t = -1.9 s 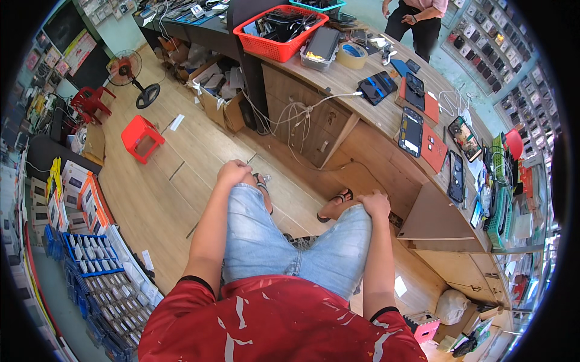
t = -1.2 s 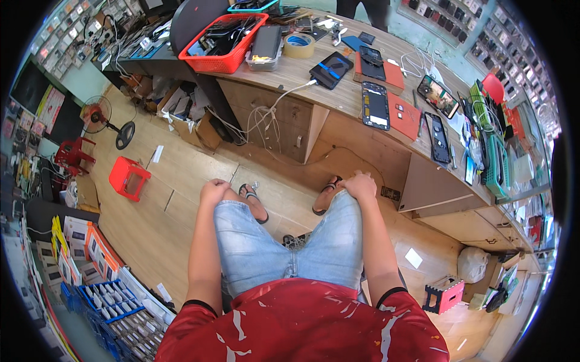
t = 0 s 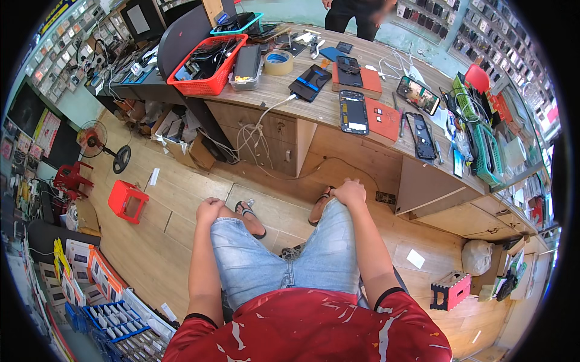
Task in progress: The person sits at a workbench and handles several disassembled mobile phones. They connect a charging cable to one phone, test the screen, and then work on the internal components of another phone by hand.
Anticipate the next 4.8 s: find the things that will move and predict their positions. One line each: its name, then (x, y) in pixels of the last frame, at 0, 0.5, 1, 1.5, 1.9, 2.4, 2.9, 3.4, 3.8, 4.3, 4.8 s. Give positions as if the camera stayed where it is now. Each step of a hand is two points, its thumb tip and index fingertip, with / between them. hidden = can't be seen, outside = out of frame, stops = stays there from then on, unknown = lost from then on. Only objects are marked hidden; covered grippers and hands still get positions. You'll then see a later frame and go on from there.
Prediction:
white charging cable: (264, 114) (264, 114) (264, 114) (264, 114) (264, 114) (264, 114) (264, 114) (264, 114) (264, 114) (265, 144) (276, 157)
left hand: (222, 202)/(218, 201) (223, 202)/(219, 201) (226, 202)/(221, 201) (226, 201)/(222, 201) (227, 201)/(223, 201) (228, 201)/(224, 200) (226, 201)/(222, 200) (216, 210)/(206, 205) (211, 209)/(204, 207) (192, 132)/(195, 132) (195, 111)/(202, 109)
right hand: (332, 193)/(347, 183) (334, 193)/(346, 182) (335, 192)/(351, 183) (334, 192)/(349, 185) (334, 192)/(351, 187) (332, 195)/(349, 181) (333, 189)/(356, 179) (318, 185)/(339, 172) (307, 182)/(323, 171) (315, 179)/(329, 172) (330, 177)/(344, 176)

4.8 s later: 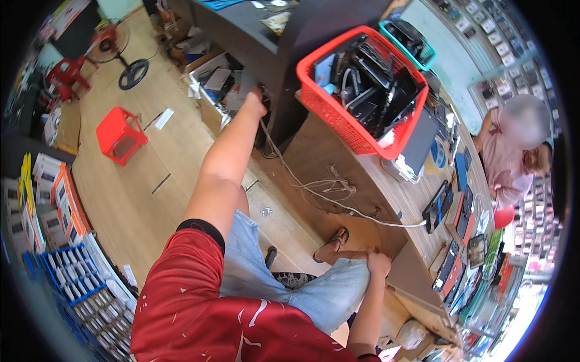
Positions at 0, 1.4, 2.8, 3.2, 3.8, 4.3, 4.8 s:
white charging cable: (332, 201) (332, 206) (371, 199) (371, 199) (397, 197) (406, 211) (409, 215)
left hand: (261, 81)/(272, 83) (252, 80)/(262, 79) (245, 227)/(231, 202) (303, 242)/(299, 233) (403, 208)/(400, 201) (408, 218)/(405, 214) (407, 220)/(405, 214)

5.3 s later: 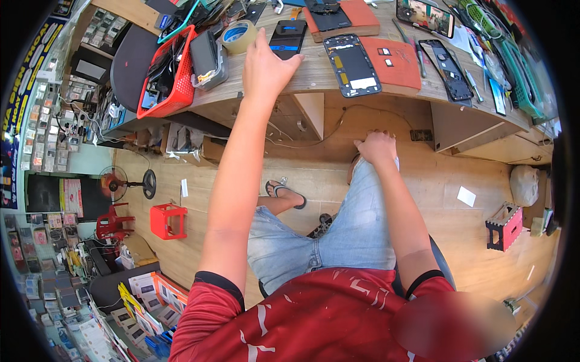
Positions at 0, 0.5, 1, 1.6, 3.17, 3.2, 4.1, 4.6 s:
black phone with loose blue-striped screen: (286, 42) (283, 36) (278, 42) (277, 40) (282, 37) (282, 37) (277, 34) (275, 38)
left hand: (300, 56)/(261, 33) (279, 44)/(251, 34) (274, 39)/(249, 31) (273, 36)/(250, 30) (277, 43)/(256, 36) stops
right hand: (358, 142)/(372, 138) (357, 143)/(371, 139) (345, 145)/(356, 139) (282, 62)/(284, 44) (275, 77)/(282, 63) (275, 77)/(283, 63) (277, 80)/(283, 62) (281, 69)/(285, 56)

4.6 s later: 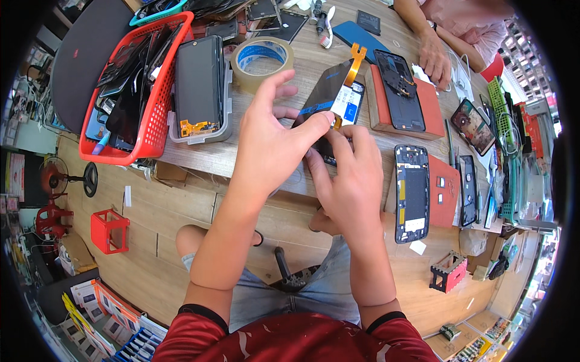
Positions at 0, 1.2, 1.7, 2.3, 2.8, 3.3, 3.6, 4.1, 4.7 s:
right hand: (317, 151)/(328, 132) (330, 154)/(336, 140) (332, 133)/(351, 120) (328, 133)/(339, 126) (331, 146)/(336, 146) (330, 145)/(333, 150) (330, 143)/(333, 149) (326, 145)/(334, 135) (322, 156)/(323, 136)

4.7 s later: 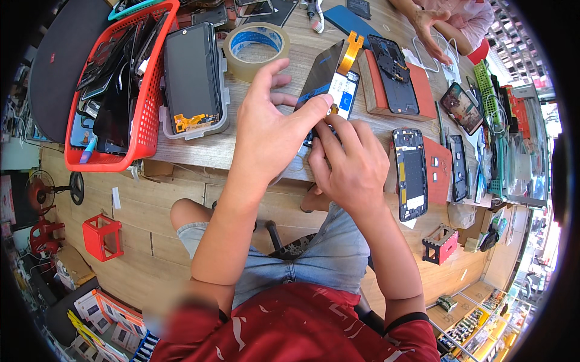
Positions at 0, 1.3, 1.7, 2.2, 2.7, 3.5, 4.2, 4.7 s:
black phone with loose blue-striped screen: (322, 81) (321, 82) (320, 77) (320, 81) (320, 80) (325, 84) (327, 94) (318, 90)
left hand: (327, 100)/(284, 64) (328, 101)/(286, 65) (326, 96)/(287, 61) (326, 101)/(285, 66) (327, 100)/(285, 65) (328, 103)/(283, 61) (330, 116)/(298, 53) (321, 111)/(282, 48)
right hand: (322, 141)/(322, 121) (318, 141)/(321, 119) (317, 141)/(322, 117) (318, 142)/(322, 119) (317, 143)/(321, 119) (312, 143)/(317, 123) (311, 181)/(327, 151) (318, 224)/(328, 207)

